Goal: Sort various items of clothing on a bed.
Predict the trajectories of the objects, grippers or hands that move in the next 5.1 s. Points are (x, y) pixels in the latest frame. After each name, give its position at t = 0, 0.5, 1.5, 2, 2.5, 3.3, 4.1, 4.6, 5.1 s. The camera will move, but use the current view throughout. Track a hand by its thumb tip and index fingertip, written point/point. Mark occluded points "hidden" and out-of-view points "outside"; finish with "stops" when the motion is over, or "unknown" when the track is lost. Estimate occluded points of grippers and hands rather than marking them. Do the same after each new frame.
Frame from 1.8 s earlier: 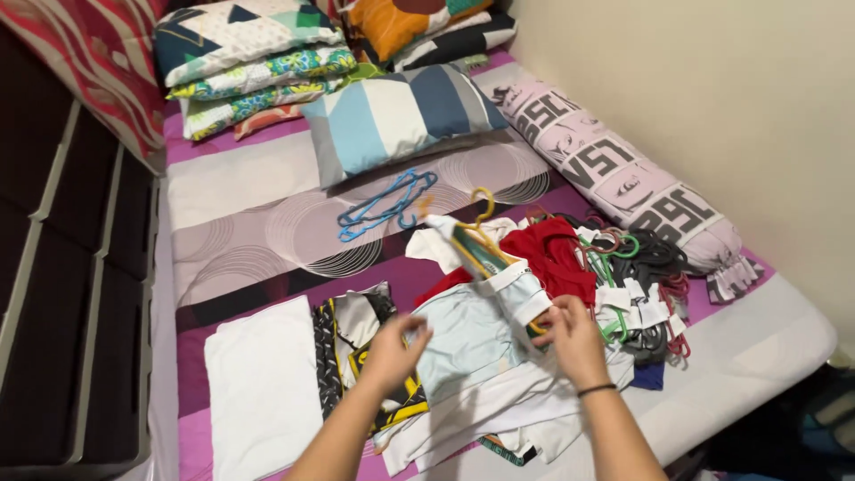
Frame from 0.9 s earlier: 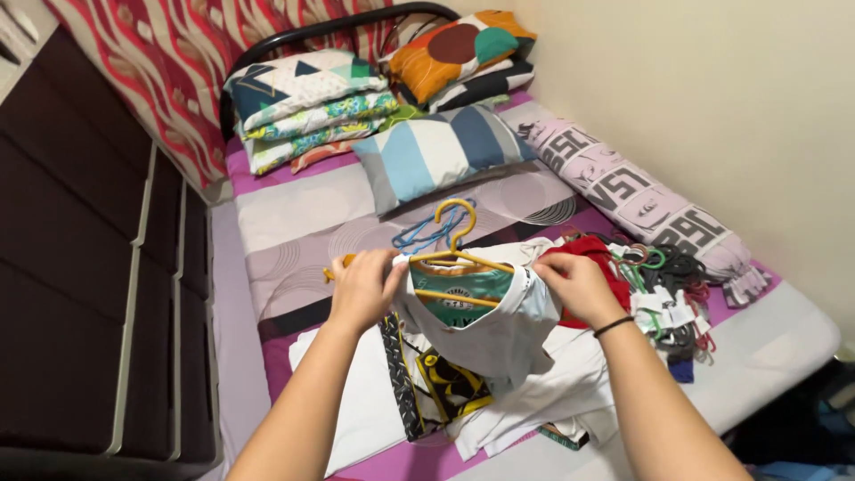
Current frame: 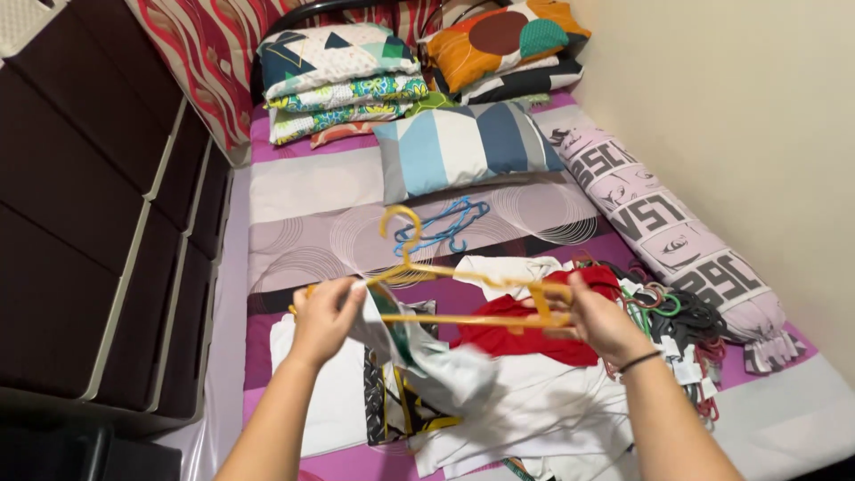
teal number 18 jersey: (421, 354) (402, 335) (400, 348) (385, 322) (400, 298) (465, 329) (493, 327) (495, 292) (491, 323)
yellow plastic hanger: (427, 287) (481, 318) (455, 271) (445, 227) stops
left hand: (360, 286)/(357, 284) (325, 283)/(328, 285) (355, 297)/(364, 301) (349, 285)/(360, 285) (339, 233)/(363, 230) (427, 243)/(447, 255) (439, 265)/(466, 275) (412, 242)/(451, 234) (370, 253)/(401, 234)
right hand: (563, 283)/(546, 289) (591, 318)/(573, 317) (458, 311)/(456, 302) (390, 285)/(392, 281) (440, 325)/(442, 330) (489, 276)/(473, 250) (537, 295)/(508, 278) (553, 296)/(514, 280) (603, 263)/(569, 251)

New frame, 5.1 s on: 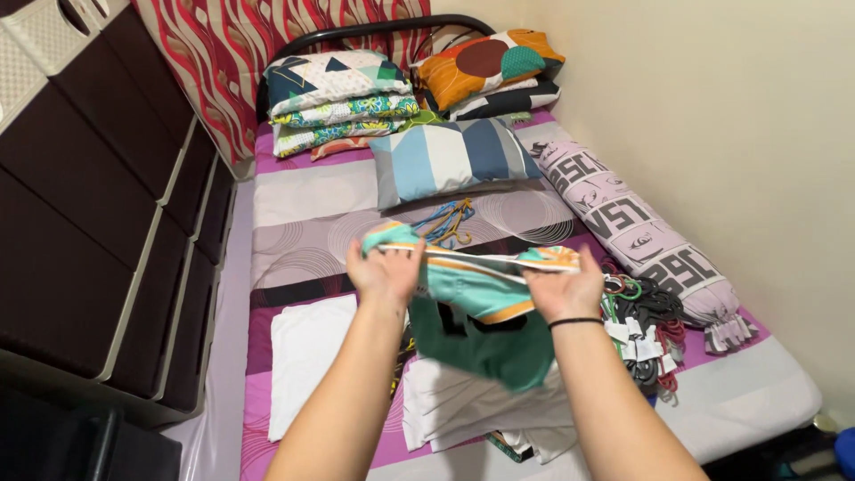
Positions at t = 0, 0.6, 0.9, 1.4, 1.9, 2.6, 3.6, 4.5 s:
teal number 18 jersey: (478, 305) (466, 343) (479, 329) (461, 254) (446, 270) (455, 254) (426, 241) (411, 234)
left hand: (361, 237)/(391, 220) (410, 232)/(398, 238) (454, 261)/(444, 246) (447, 283)/(443, 273) (424, 155)/(442, 163) (412, 109)/(431, 112) (304, 150)/(306, 137) (241, 70)/(265, 50)
right hand: (584, 246)/(551, 237) (496, 288)/(506, 298) (489, 189)/(461, 186) (512, 199)/(481, 173) (477, 330)/(479, 306) (474, 337)/(461, 314) (593, 194)/(589, 173) (549, 267)/(560, 272)

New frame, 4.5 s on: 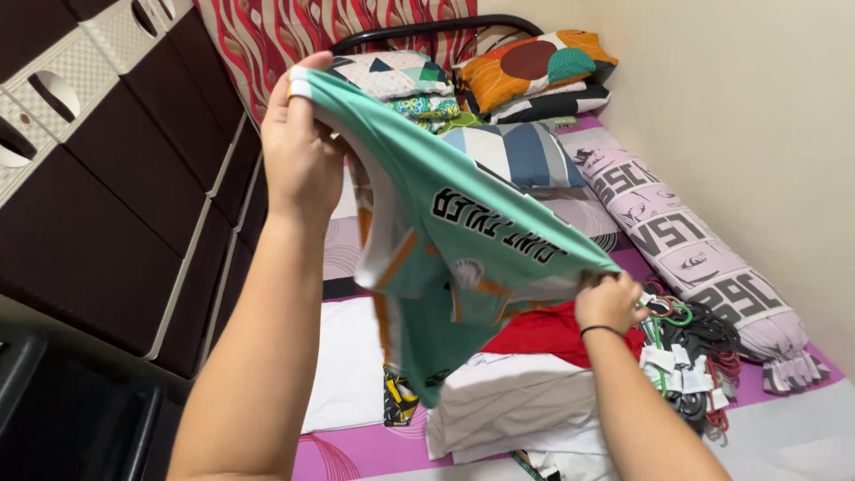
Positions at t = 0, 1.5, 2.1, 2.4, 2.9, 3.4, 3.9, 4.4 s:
teal number 18 jersey: (448, 234) (450, 210) (461, 208) (460, 214) (465, 209) (465, 189) (453, 228) (434, 194)
left hand: (299, 74)/(322, 55) (260, 148)/(255, 120) (249, 146)/(242, 124) (250, 147)/(248, 127) (247, 142)/(242, 125) (181, 129)/(172, 125) (244, 161)/(247, 144) (187, 116)/(189, 96)
right hand: (587, 275)/(599, 281) (679, 152)/(673, 119) (705, 134)/(707, 108) (707, 131)/(708, 110) (728, 126)/(740, 102) (814, 124)/(821, 106) (720, 166)/(726, 135) (745, 150)/(741, 137)

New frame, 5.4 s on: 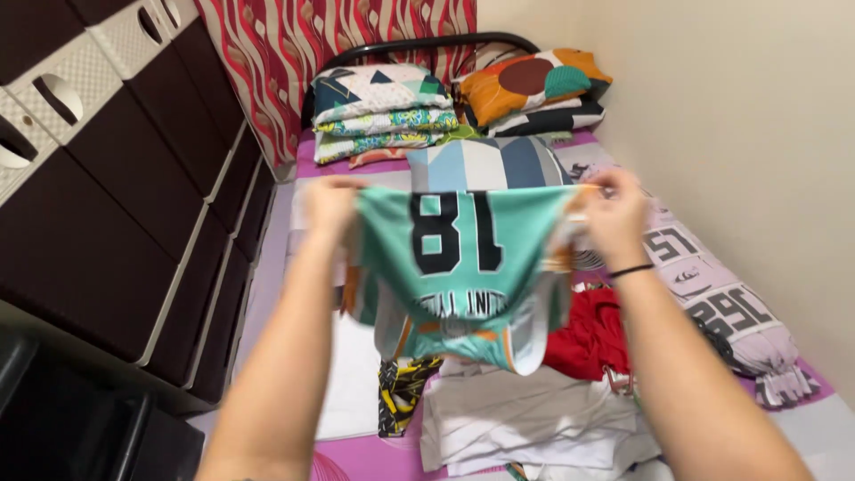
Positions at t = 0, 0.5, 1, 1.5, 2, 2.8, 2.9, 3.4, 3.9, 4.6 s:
teal number 18 jersey: (457, 267) (456, 309) (411, 326) (391, 312) (356, 369) (344, 401) (339, 395) stops
black and yellow patterned garment: (403, 391) (403, 391) (403, 391) (403, 391) (403, 391) (403, 391) (403, 391) (384, 290) (366, 273) (303, 276)
left hand: (349, 193)/(363, 186) (472, 224)/(464, 221) (347, 249)/(353, 252) (288, 306)/(293, 299) (285, 331)/(284, 323) (320, 461)/(315, 453) (348, 425)/(343, 423) (409, 377)/(392, 354) (378, 355)/(382, 342) (269, 263)/(273, 256)
right hand: (589, 191)/(593, 183) (492, 242)/(482, 227) (492, 340)/(492, 340) (463, 295)/(464, 273) (417, 300)/(416, 298) (394, 431)/(395, 429) (400, 384)/(403, 384) (410, 355)/(405, 351) (432, 322)/(430, 318) (374, 256)/(370, 251)

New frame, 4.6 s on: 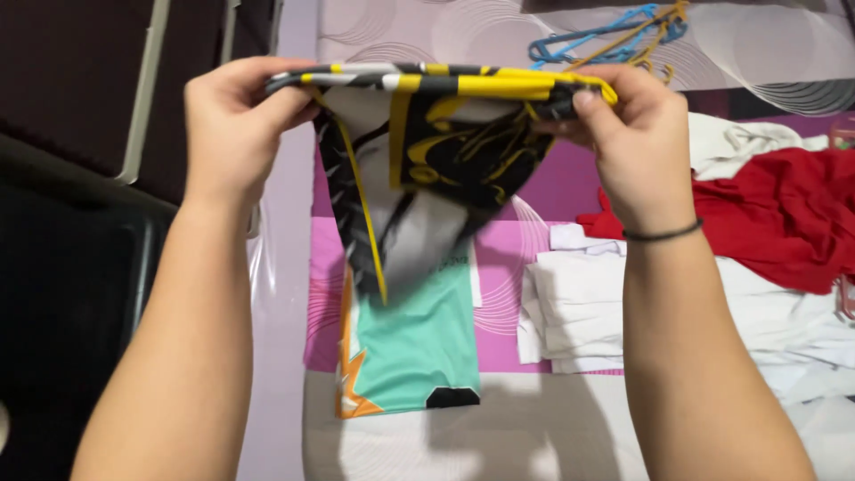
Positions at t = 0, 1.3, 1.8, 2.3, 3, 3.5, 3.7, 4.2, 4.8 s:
teal number 18 jersey: (412, 341) (384, 234) (547, 214) (480, 139) (578, 78) stops
black and yellow patterned garment: (434, 160) (396, 331) (590, 111) (548, 141) (580, 153) stops
folded white garment: (477, 281) (477, 281) (477, 281) (477, 281) (425, 249) (411, 216) (407, 93) (407, 145) (407, 145)
left hand: (305, 85)/(313, 65) (342, 368)/(346, 371) (469, 84)/(475, 100) (482, 194)/(480, 216) (357, 312)/(354, 308) (307, 125)/(313, 130) (297, 50)/(301, 53) (374, 224)/(372, 233) (446, 284)/(450, 286)
right hand: (580, 92)/(568, 75) (475, 382)/(468, 383) (683, 94)/(664, 122) (611, 184)/(604, 193) (494, 332)/(487, 332) (512, 146)/(501, 146) (504, 67)/(500, 68) (490, 222)/(488, 227) (780, 357)/(759, 352)

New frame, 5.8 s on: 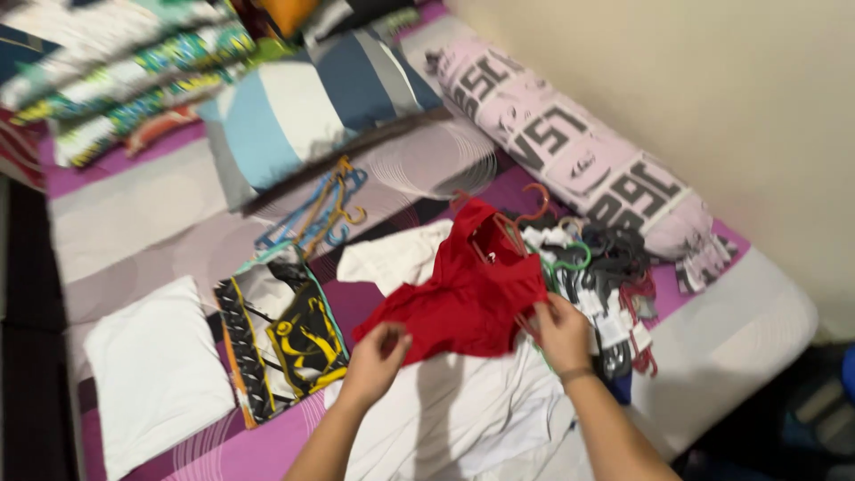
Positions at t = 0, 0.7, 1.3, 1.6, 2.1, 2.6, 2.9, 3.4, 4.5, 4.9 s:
red shirt: (461, 294) outside outside (240, 478) (284, 453) (292, 434) (290, 426) (304, 457) outside (272, 470)
reddish plastic hanger: (508, 243) outside outside outside (372, 223) (327, 216) stops
left hand: (407, 339)/(400, 331) outside outside (5, 464)/(54, 461) (200, 394)/(222, 391) (241, 391)/(252, 386) (224, 355)/(243, 349) outside/(232, 461) outside outside
right hand: (538, 303)/(540, 296) outside/(416, 431) outside/(395, 472) (404, 442)/(399, 420) (456, 295)/(446, 282) (400, 236)/(398, 246) (271, 363)/(256, 346) (271, 429)/(260, 436) outside outside

